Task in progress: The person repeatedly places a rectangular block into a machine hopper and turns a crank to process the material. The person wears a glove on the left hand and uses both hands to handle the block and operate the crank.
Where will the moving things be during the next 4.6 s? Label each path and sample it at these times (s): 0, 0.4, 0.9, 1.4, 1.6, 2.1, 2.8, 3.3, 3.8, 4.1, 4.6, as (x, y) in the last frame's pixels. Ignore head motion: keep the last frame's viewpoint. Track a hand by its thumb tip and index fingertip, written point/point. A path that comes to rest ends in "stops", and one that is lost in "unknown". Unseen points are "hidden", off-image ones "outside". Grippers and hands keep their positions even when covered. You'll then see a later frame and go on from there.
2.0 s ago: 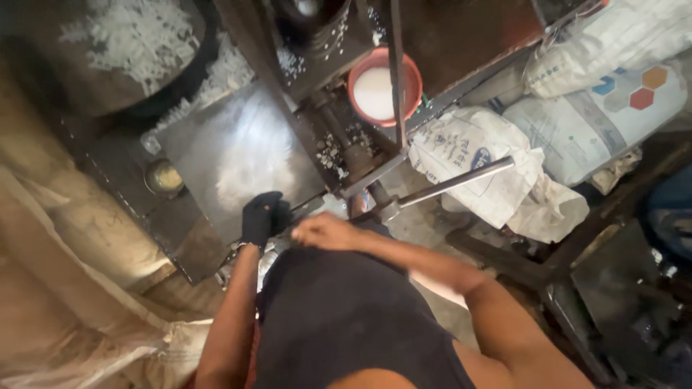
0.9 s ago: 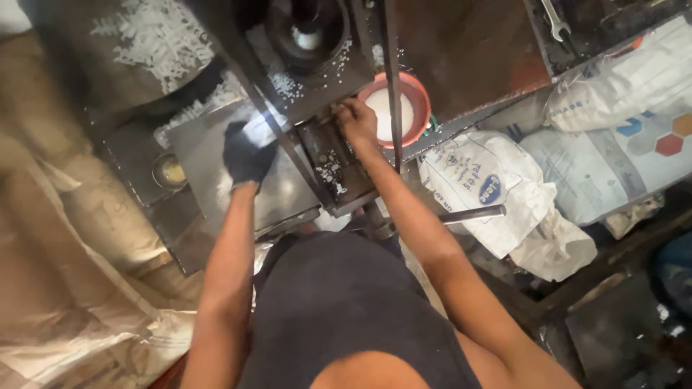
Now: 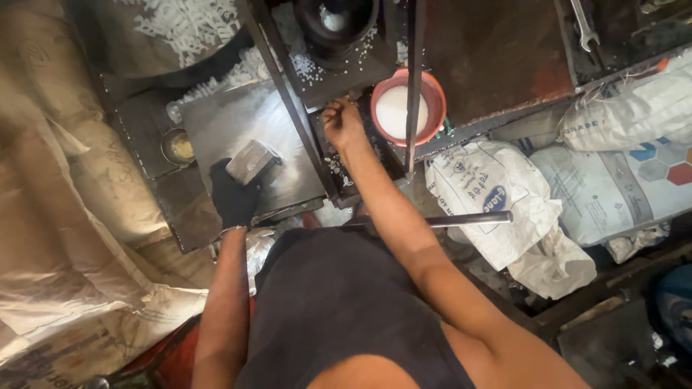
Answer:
metal mold block with guide pins: (248, 161) (249, 159) (241, 159) (246, 157) (244, 162) (244, 162) (244, 162) (244, 162) (246, 166) (265, 168) (289, 167)
flat metal mold half: (258, 170) (258, 166) (248, 167) (254, 164) (258, 173) (264, 184) hidden hidden hidden hidden hidden
left hand: (258, 180)/(229, 159) (256, 179)/(229, 157) (252, 178)/(226, 155) (250, 179)/(232, 169) (226, 188)/(226, 181) (246, 226)/(240, 207) (300, 117)/(298, 98) (271, 127)/(268, 118) (267, 185)/(245, 155) (252, 150)/(267, 145) (308, 183)/(293, 153)
right hand: (337, 97)/(343, 100) (342, 94)/(342, 97) (402, 95)/(407, 89) (343, 169)/(343, 162) (269, 196)/(282, 160) (254, 199)/(272, 153) (358, 155)/(360, 149) (359, 155)/(361, 148) (358, 154)/(367, 158) (363, 152)/(374, 166) (364, 155)/(372, 166)

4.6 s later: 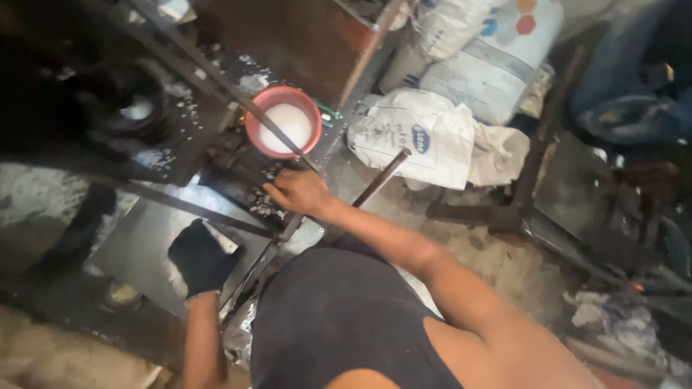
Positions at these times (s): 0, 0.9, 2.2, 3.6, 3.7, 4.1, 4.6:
metal mold block with guide pins: (214, 242) (147, 278) (162, 284) (167, 273) (167, 273) (167, 273) (167, 261)
flat metal mold half: hidden (160, 275) (162, 288) (192, 233) (192, 249) (193, 260) (168, 267)
left hand: (240, 243)/(209, 228) (127, 274)/(131, 266) (182, 281)/(139, 293) (201, 236)/(186, 234) (204, 258)/(188, 256) (156, 314)/(145, 309) (183, 271)/(150, 277)
right hand: (267, 188)/(282, 192) (172, 272)/(182, 270) (157, 267)/(126, 276) (243, 230)/(244, 225) (235, 256)/(233, 252) (185, 269)/(188, 238) (220, 260)/(216, 256)

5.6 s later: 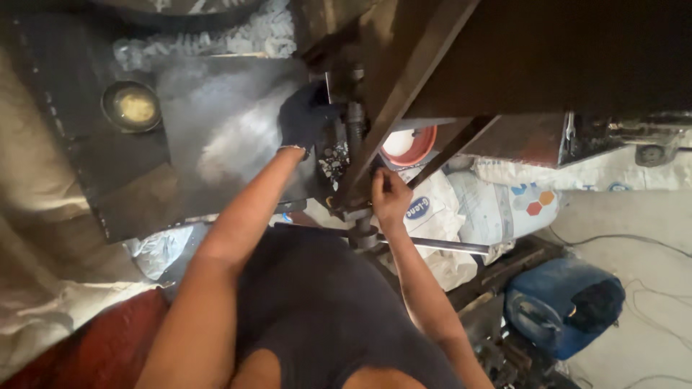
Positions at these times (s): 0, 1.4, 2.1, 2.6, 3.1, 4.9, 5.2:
metal mold block with guide pins: (336, 88) hidden hidden (318, 101) stops
steel T-bar crank handle: (368, 237) (369, 246) (365, 235) (389, 257) stops
long green machine lever: hidden hidden hidden hidden outside (686, 114) outside
left hand: (338, 106)/(322, 83) (282, 235)/(286, 230) (287, 257)/(277, 252) (360, 194)/(359, 182) (366, 195)/(370, 191) (375, 191)/(378, 189) (375, 189)/(378, 195)
right hand: (379, 172)/(380, 169) (404, 225)/(384, 218) (474, 205)/(453, 216) (511, 200)/(518, 198) outside outside unknown

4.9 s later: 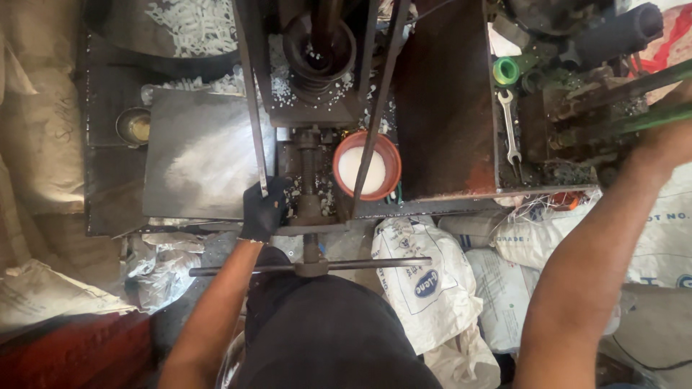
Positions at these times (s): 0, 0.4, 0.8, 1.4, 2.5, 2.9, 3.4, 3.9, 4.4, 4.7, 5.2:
metal mold block with guide pins: (283, 134) (283, 134) (283, 134) (283, 134) (283, 134) (283, 134) (283, 134) hidden hidden hidden (171, 136)
steel T-bar crank handle: (313, 267) (313, 267) (313, 267) (313, 267) (317, 261) (302, 254) stops
long green machine lever: (654, 119) (666, 131) (682, 146) outside hidden hidden hidden hidden hidden hidden hidden
left hand: (282, 183)/(289, 183) (281, 180)/(287, 188) (281, 183)/(288, 186) (279, 178)/(282, 177) (229, 268)/(221, 258) (232, 252)/(227, 250) (235, 202)/(246, 202) (228, 187)/(230, 179) (277, 127)/(272, 111) (264, 119)/(257, 101) (172, 158)/(153, 134)

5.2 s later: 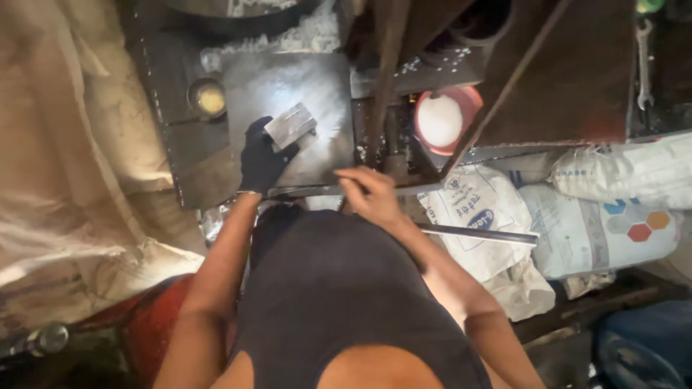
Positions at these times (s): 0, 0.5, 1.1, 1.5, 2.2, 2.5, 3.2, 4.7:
metal mold block with guide pins: (288, 124) (289, 122) (289, 122) (289, 122) (294, 129) (296, 131) (316, 143) (283, 116)
flat metal mold half: (297, 133) (297, 120) (307, 150) (329, 140) hidden hidden hidden (297, 133)
left hand: (292, 148)/(271, 125) (253, 164)/(254, 159) (281, 189)/(279, 169) (331, 154)/(327, 135) (353, 102)/(350, 91) (300, 146)/(294, 105) (320, 134)/(325, 117) (276, 116)/(281, 105)
right hand: (349, 176)/(348, 163) (286, 166)/(274, 145) (293, 164)/(324, 124) (354, 181)/(354, 172) (413, 162)/(416, 156) (408, 158)/(412, 153) (417, 155)/(419, 151) (310, 144)/(308, 146)

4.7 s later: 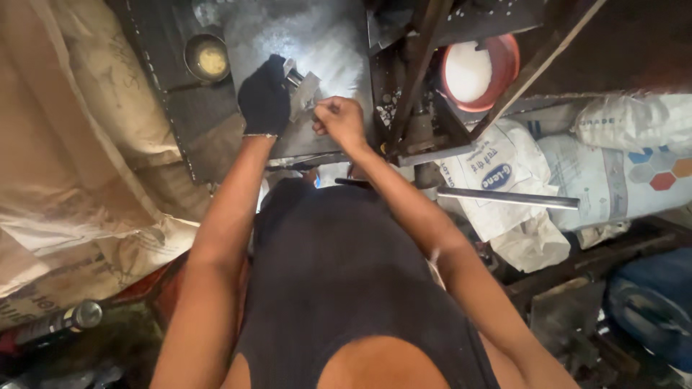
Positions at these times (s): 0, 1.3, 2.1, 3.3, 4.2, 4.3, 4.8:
metal mold block with guide pins: (288, 76) (285, 103) (295, 101) (297, 82) (384, 21) (388, 21) hidden
flat metal mold half: (304, 95) (293, 108) hidden (309, 91) (385, 34) (389, 33) hidden
left hand: (280, 76)/(284, 62) (289, 113)/(273, 100) (388, 56)/(378, 41) (306, 110)/(279, 76) (387, 41)/(366, 6) (388, 41)/(370, 14) (397, 39)/(390, 8)
right hand: (319, 108)/(316, 109) (293, 84)/(282, 76) (440, 120)/(443, 121) (317, 99)/(326, 81) (441, 105)/(443, 115) stops

